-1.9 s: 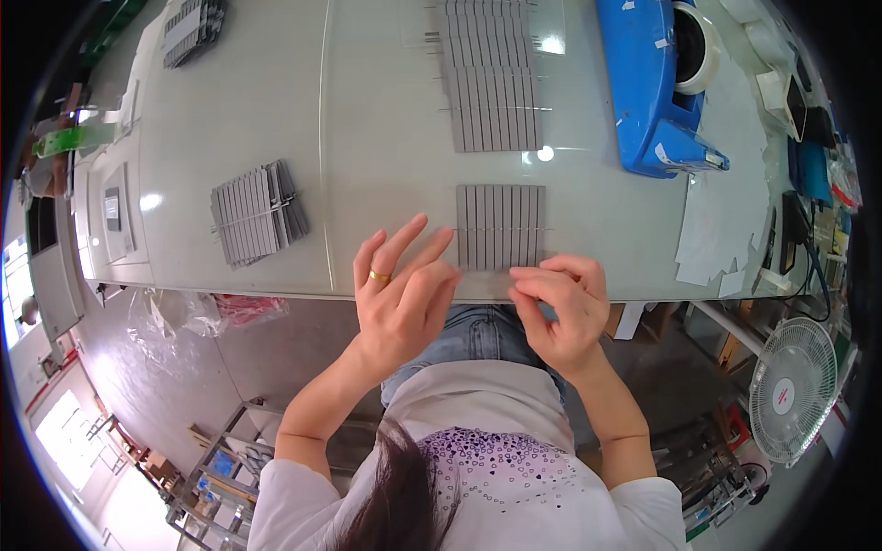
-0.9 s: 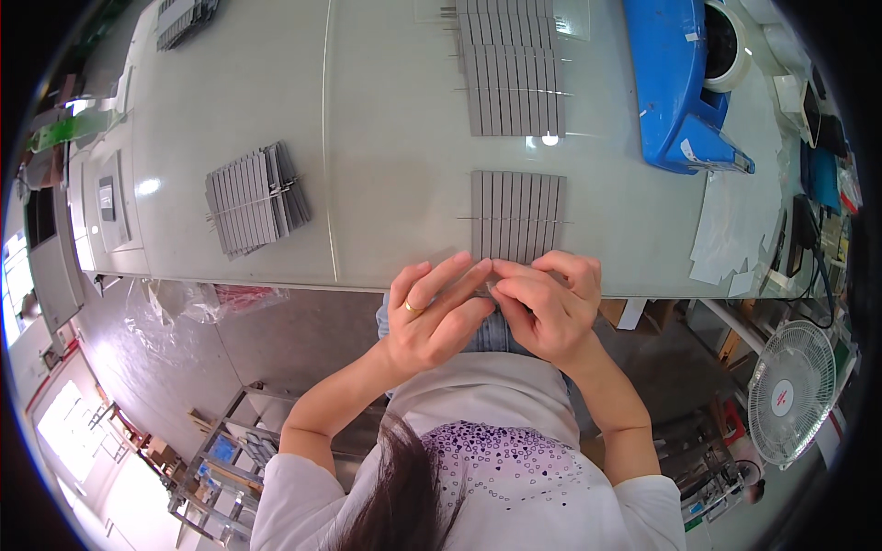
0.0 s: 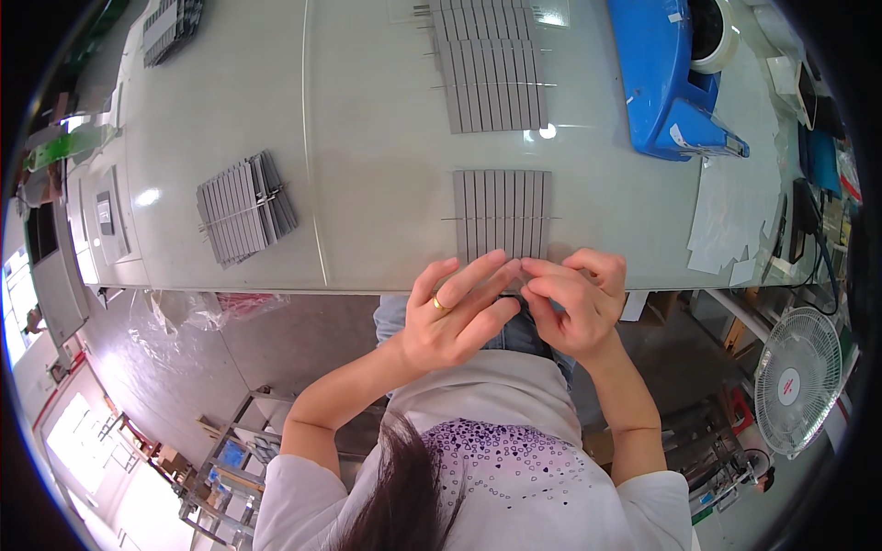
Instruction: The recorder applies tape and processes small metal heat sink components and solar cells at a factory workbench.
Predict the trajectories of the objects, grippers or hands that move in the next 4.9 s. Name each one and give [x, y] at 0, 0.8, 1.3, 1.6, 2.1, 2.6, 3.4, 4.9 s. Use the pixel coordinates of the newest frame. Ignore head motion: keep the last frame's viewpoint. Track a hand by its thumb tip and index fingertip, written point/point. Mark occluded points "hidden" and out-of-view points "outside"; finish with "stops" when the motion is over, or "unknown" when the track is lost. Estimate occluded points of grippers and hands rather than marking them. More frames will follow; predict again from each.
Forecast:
clear tape strip: [521, 296] [513, 293] [521, 298] [527, 295] [537, 297] [538, 302] [514, 223] [500, 218]
left hand: [500, 295]/[501, 305] [492, 296]/[492, 303] [499, 300]/[497, 309] [506, 296]/[506, 305] [513, 297]/[511, 305] [509, 303]/[504, 307] [469, 228]/[457, 235] [432, 253]/[434, 224]
right hand: [530, 281]/[538, 285] [518, 282]/[528, 281] [532, 286]/[539, 288] [529, 284]/[540, 284] [542, 282]/[551, 287] [549, 282]/[561, 285] [545, 223]/[560, 230] [569, 232]/[564, 215]

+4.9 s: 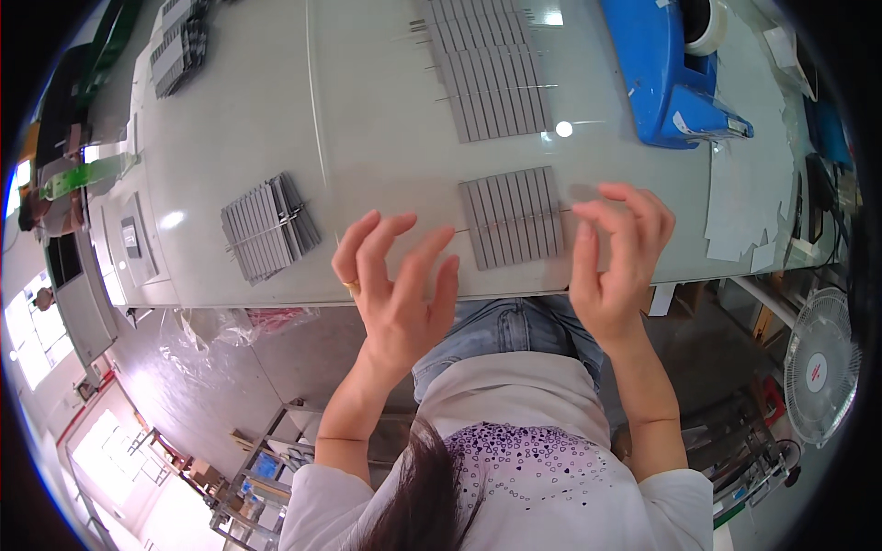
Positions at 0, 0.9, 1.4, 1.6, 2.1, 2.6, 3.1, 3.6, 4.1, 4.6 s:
striped solar cell, grey back and blue face: [513, 218] [513, 218] [503, 233] [503, 267] [587, 330] [606, 341] [586, 362] [577, 377] [561, 382] [560, 371]
black-handled knife: hidden hidden hidden hidden [797, 200] [788, 193] [628, 278] [615, 324] [667, 312] [637, 338]
left hand: [450, 260]/[448, 232] [465, 279]/[460, 232] [522, 289]/[516, 240] [489, 293]/[505, 274] [554, 317]/[567, 297] [616, 324]/[624, 310] [593, 357]/[576, 358] [570, 381]/[591, 351] [571, 378]/[584, 361] [576, 370]/[579, 356]
right hand: [582, 229]/[574, 212] [555, 262]/[552, 209] [608, 252]/[614, 199] [614, 254]/[620, 205] [794, 207]/[799, 206] [798, 202]/[785, 189] [610, 266]/[623, 262] [595, 321]/[617, 298] [659, 292]/[676, 292] [646, 312]/[653, 341]

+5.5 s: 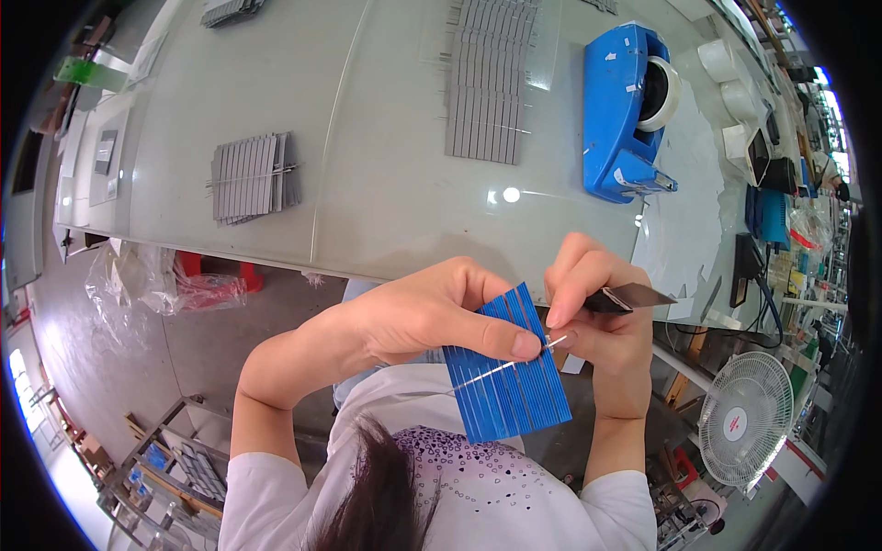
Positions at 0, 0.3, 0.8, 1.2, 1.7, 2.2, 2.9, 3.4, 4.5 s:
striped solar cell, grey back and blue face: [507, 365] [504, 366] [499, 304] [466, 275] [440, 268] [250, 177] stops
striped solar cell, grey back: [484, 125] [484, 125] [484, 125] [484, 125] [484, 125] [484, 125] [484, 125] [484, 125] [474, 221]
black-handled knife: [623, 298] [612, 315] [609, 296] [692, 176] [707, 187] [701, 279] [708, 284] [716, 289] [716, 289]
left hand: [534, 351]/[535, 352] [536, 353]/[534, 351] [506, 318]/[501, 310] [449, 247]/[469, 256] [431, 243]/[454, 246] [245, 194]/[255, 159] [262, 233]/[262, 118] [404, 271]/[414, 225] [450, 293]/[474, 274]
right hand: [538, 344]/[552, 319] [531, 349]/[552, 329] [577, 321]/[592, 310] [675, 194]/[679, 199] [689, 197]/[684, 182] [716, 263]/[707, 254] [699, 265]/[716, 254] [484, 214]/[485, 176] [489, 285]/[492, 275]

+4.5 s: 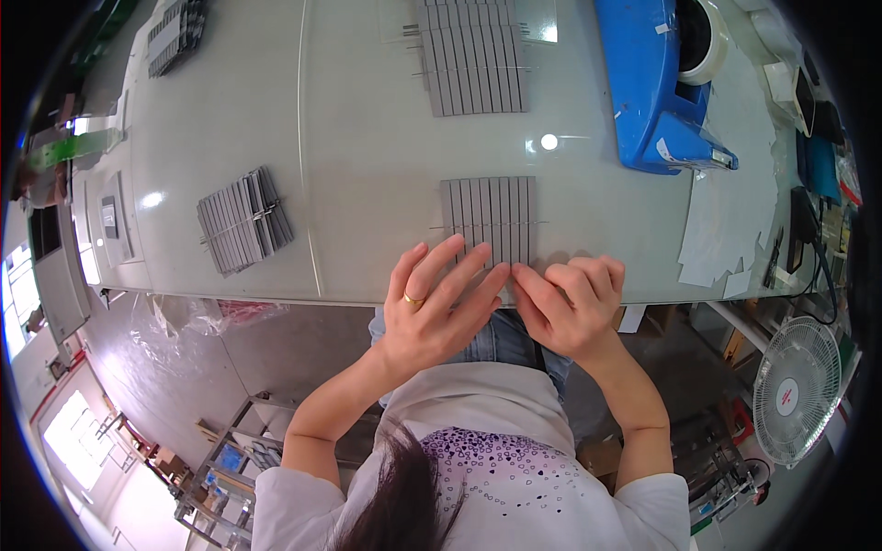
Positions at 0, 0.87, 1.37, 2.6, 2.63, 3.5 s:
right hand: [523, 280]/[523, 273] [510, 283]/[507, 272] [496, 285]/[492, 272] [721, 145]/[726, 138] [716, 147]/[720, 141] [705, 226]/[708, 221]

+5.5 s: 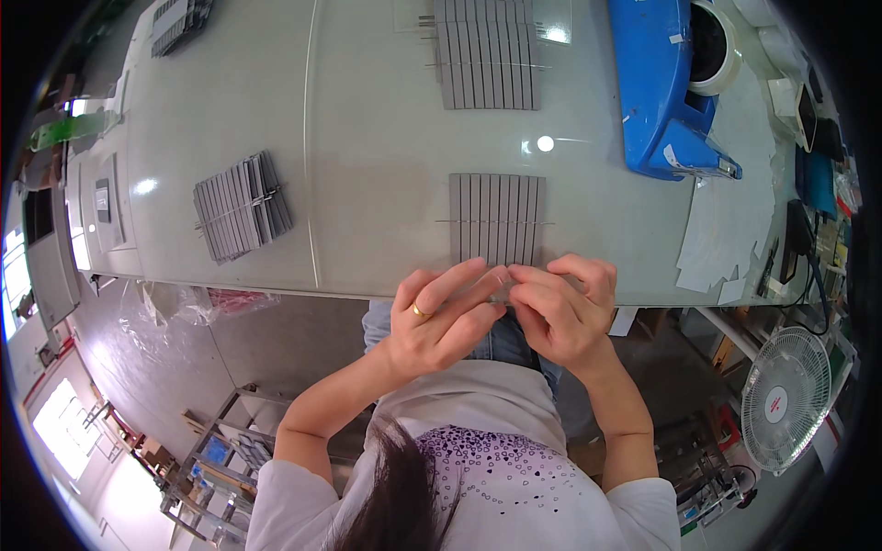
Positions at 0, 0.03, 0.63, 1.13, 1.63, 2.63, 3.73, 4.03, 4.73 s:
clear tape strip: [506, 299] [503, 300] [500, 308] [496, 250] [474, 307] [497, 228] [478, 225] [487, 224] hidden
left hand: [491, 299]/[489, 310] [489, 298]/[486, 309] [484, 302]/[469, 312] [454, 250]/[435, 254] [468, 309]/[446, 310] [462, 233]/[448, 235] [448, 228]/[421, 210] [442, 226]/[413, 205] [433, 260]/[444, 223]
right hand: [520, 290]/[526, 292] [517, 291]/[522, 293] [514, 291]/[522, 289] [530, 246]/[546, 242] [486, 297]/[490, 299] [530, 231]/[547, 235] [488, 283]/[497, 230] [520, 277]/[528, 226] [499, 277]/[506, 226]

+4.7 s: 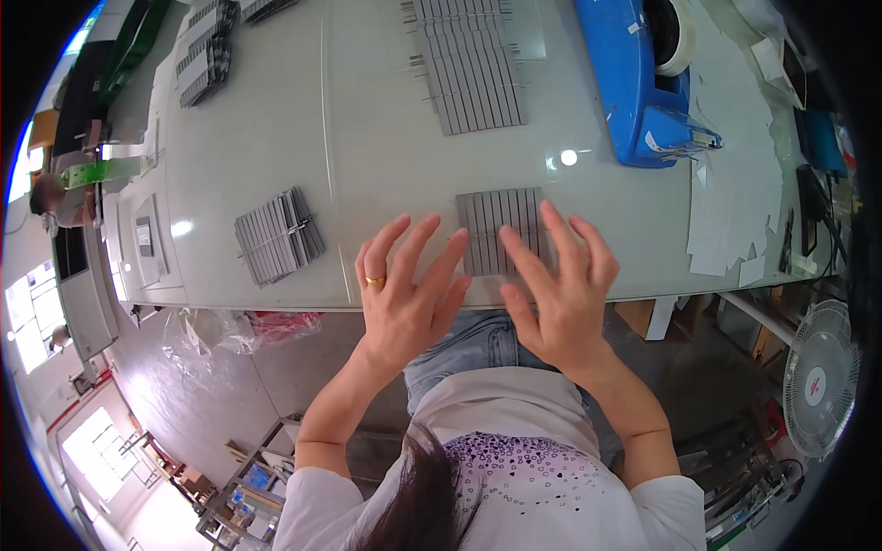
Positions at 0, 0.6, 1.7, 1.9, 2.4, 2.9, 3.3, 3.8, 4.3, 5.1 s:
clear tape strip: hidden hidden hidden hidden hidden [685, 185] [689, 192] [556, 295] [506, 273] [509, 257]
left hand: [455, 274]/[459, 237] [511, 285]/[491, 218] [369, 318]/[376, 281] [458, 311]/[476, 279] [530, 277]/[549, 234] [655, 155]/[668, 156] [680, 165]/[679, 162] [527, 297]/[519, 291] [463, 273]/[467, 275] [477, 261]/[473, 272]
right hand: [515, 282]/[516, 235] [595, 271]/[597, 229] [520, 202]/[508, 157] [510, 180]/[500, 139] [676, 178]/[691, 155] [692, 218]/[694, 217] [684, 224]/[687, 224] [591, 286]/[593, 279] [542, 268]/[553, 264] [540, 251]/[553, 257]

